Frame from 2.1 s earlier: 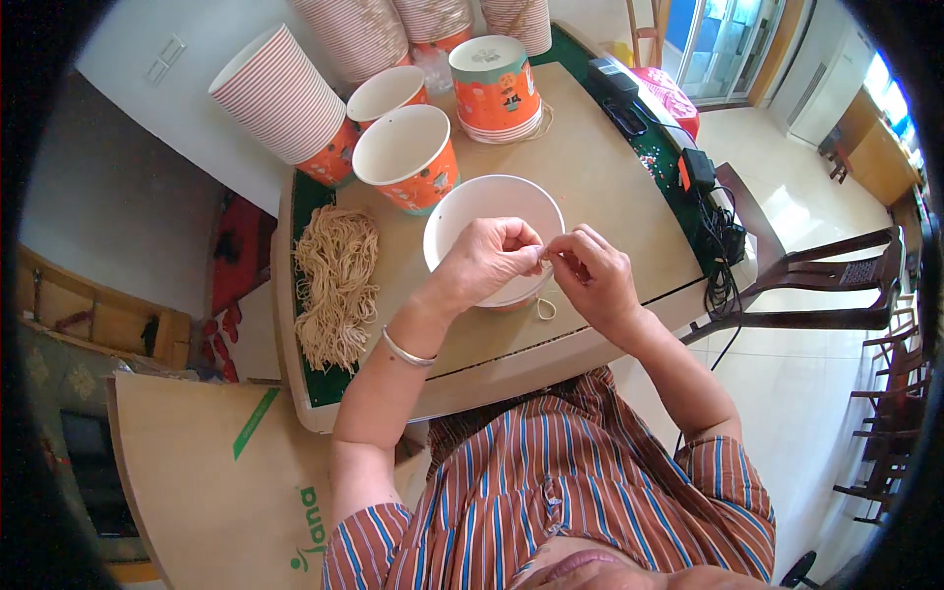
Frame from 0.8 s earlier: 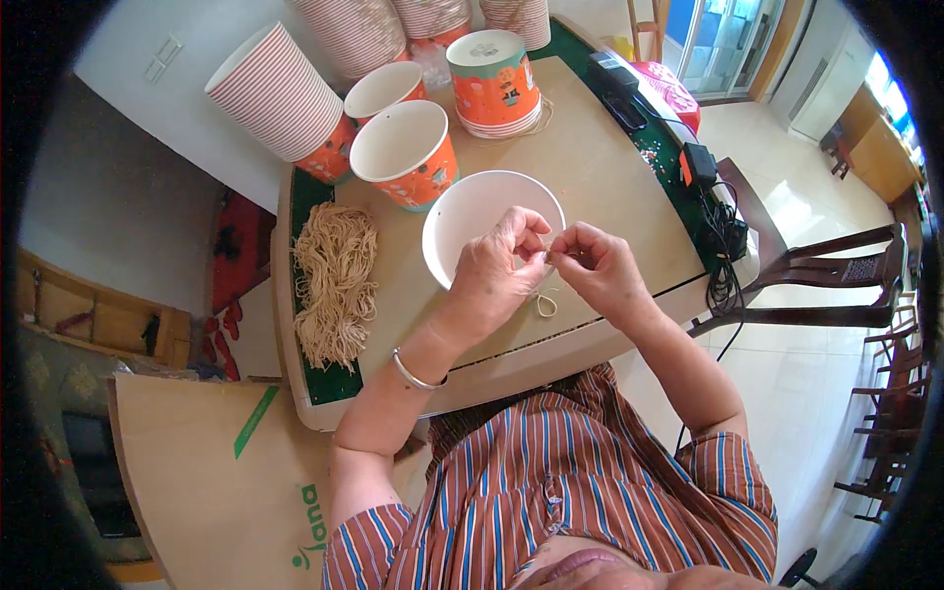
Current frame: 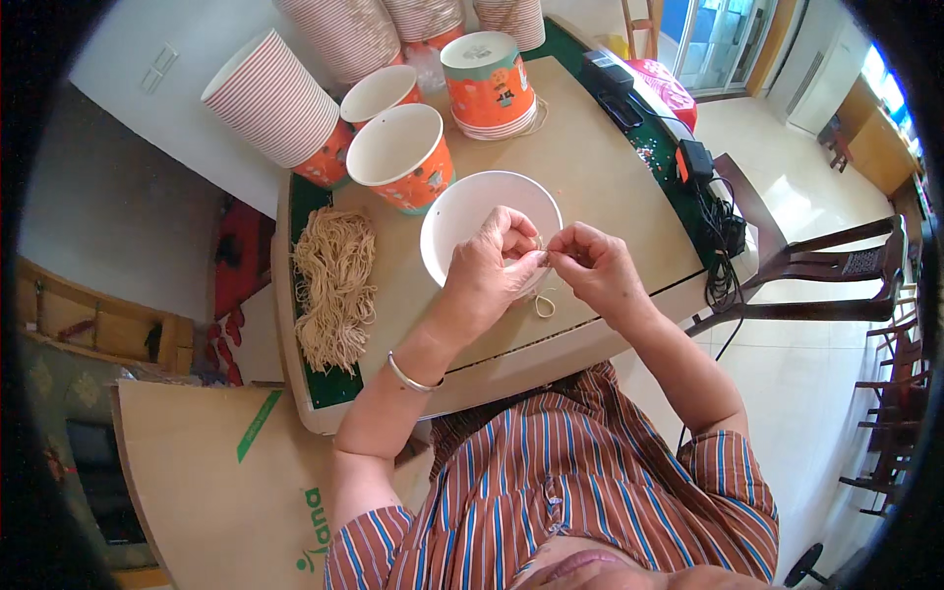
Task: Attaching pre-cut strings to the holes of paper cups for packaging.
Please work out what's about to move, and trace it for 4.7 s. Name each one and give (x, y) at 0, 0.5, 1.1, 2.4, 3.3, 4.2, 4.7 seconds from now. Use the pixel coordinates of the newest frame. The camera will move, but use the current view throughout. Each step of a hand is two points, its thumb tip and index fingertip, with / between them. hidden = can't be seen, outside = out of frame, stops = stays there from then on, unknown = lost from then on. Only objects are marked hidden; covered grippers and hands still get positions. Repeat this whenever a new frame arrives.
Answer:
left hand: (539, 257)/(530, 231) (538, 250)/(541, 245) (543, 262)/(538, 259) (549, 255)/(542, 251) stops
right hand: (548, 257)/(550, 255) (547, 255)/(550, 256) (549, 259)/(551, 258) (556, 257)/(558, 256) (566, 260)/(571, 251) (565, 263)/(571, 255) (563, 271)/(558, 260)

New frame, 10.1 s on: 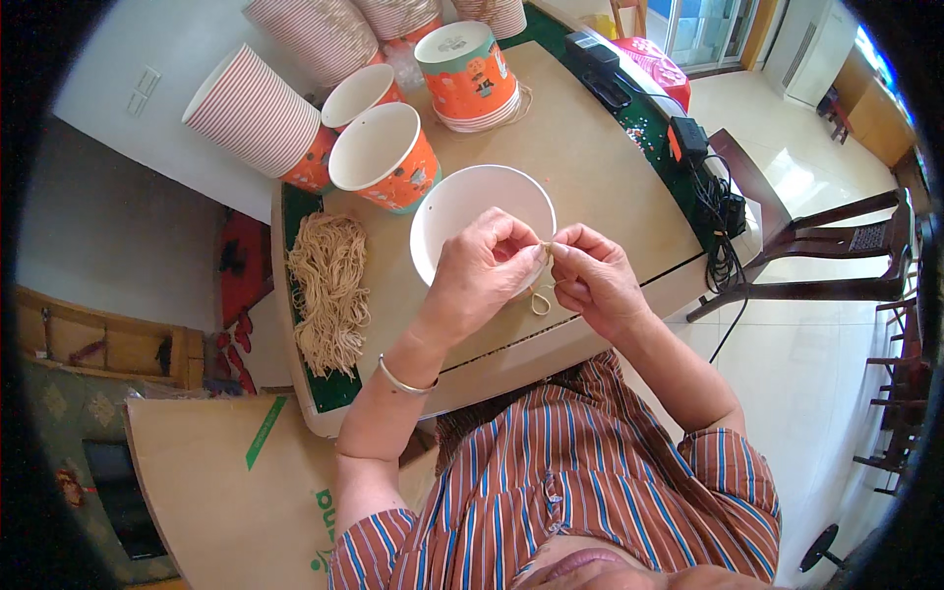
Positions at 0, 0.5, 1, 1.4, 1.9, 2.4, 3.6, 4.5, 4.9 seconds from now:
left hand: (534, 252)/(530, 248) (527, 247)/(525, 245) (532, 245)/(529, 245) (534, 248)/(529, 249) (532, 254)/(529, 254) (544, 280)/(543, 271) (528, 263)/(531, 255) (533, 268)/(535, 267) (542, 269)/(536, 262)
right hand: (557, 244)/(557, 248) (561, 243)/(553, 245) (545, 249)/(541, 244) (542, 252)/(544, 246) (552, 251)/(558, 251) (557, 251)/(556, 264) (547, 268)/(547, 268) stops

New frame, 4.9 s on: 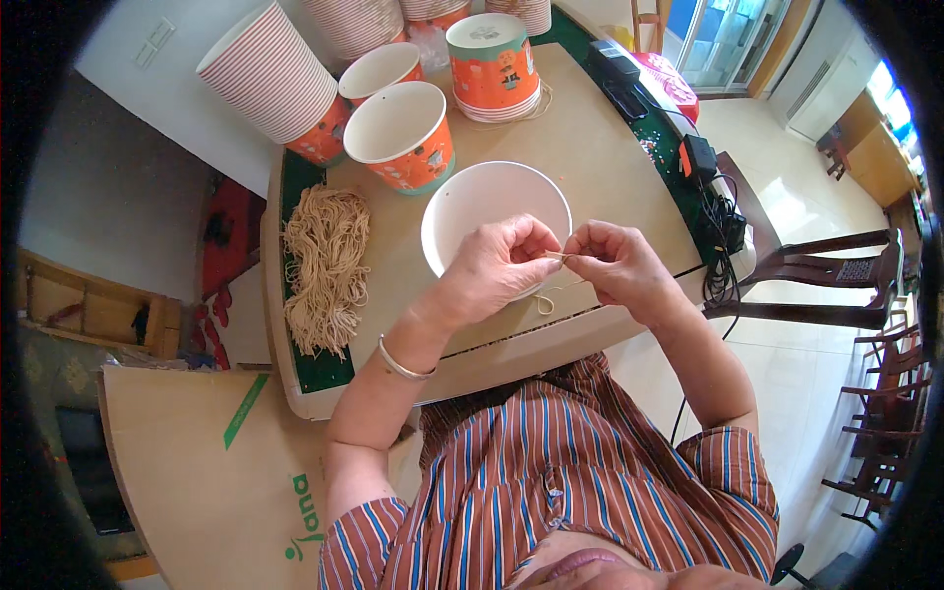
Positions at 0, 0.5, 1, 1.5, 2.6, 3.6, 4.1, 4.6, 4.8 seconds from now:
left hand: (559, 262)/(553, 256) (560, 262)/(555, 260) (554, 263)/(550, 263) (551, 263)/(549, 262) (549, 264)/(539, 264) (550, 291)/(539, 252) (537, 278)/(536, 268) (536, 272)/(538, 261) (535, 274)/(542, 256)

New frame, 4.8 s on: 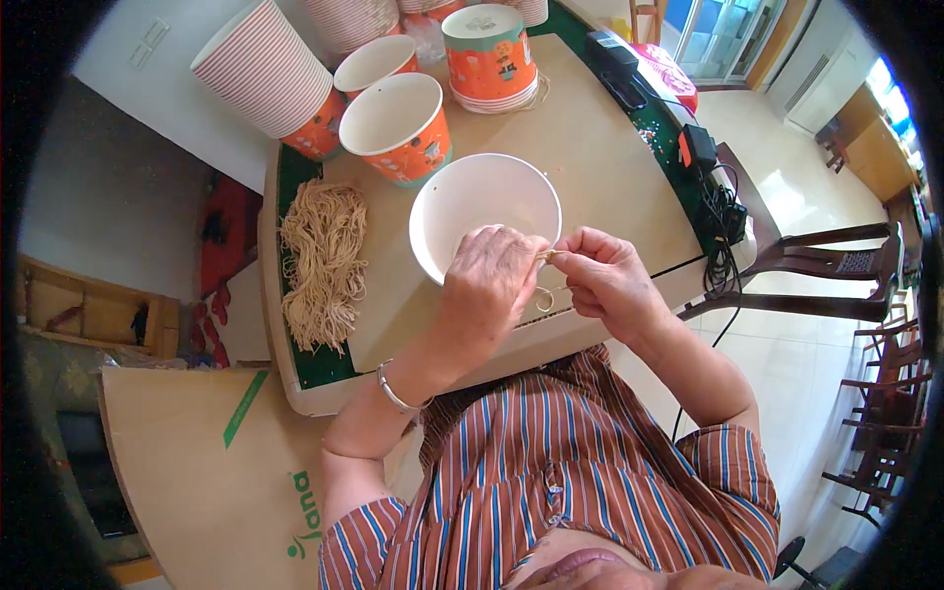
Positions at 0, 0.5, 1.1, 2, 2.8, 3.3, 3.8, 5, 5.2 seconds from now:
left hand: (534, 265)/(542, 246) (535, 267)/(539, 248) (527, 266)/(522, 257) (522, 262)/(517, 262) (518, 260)/(513, 255) (521, 256)/(520, 251) (525, 252)/(529, 245) (532, 257)/(533, 248) (535, 260)/(536, 250)

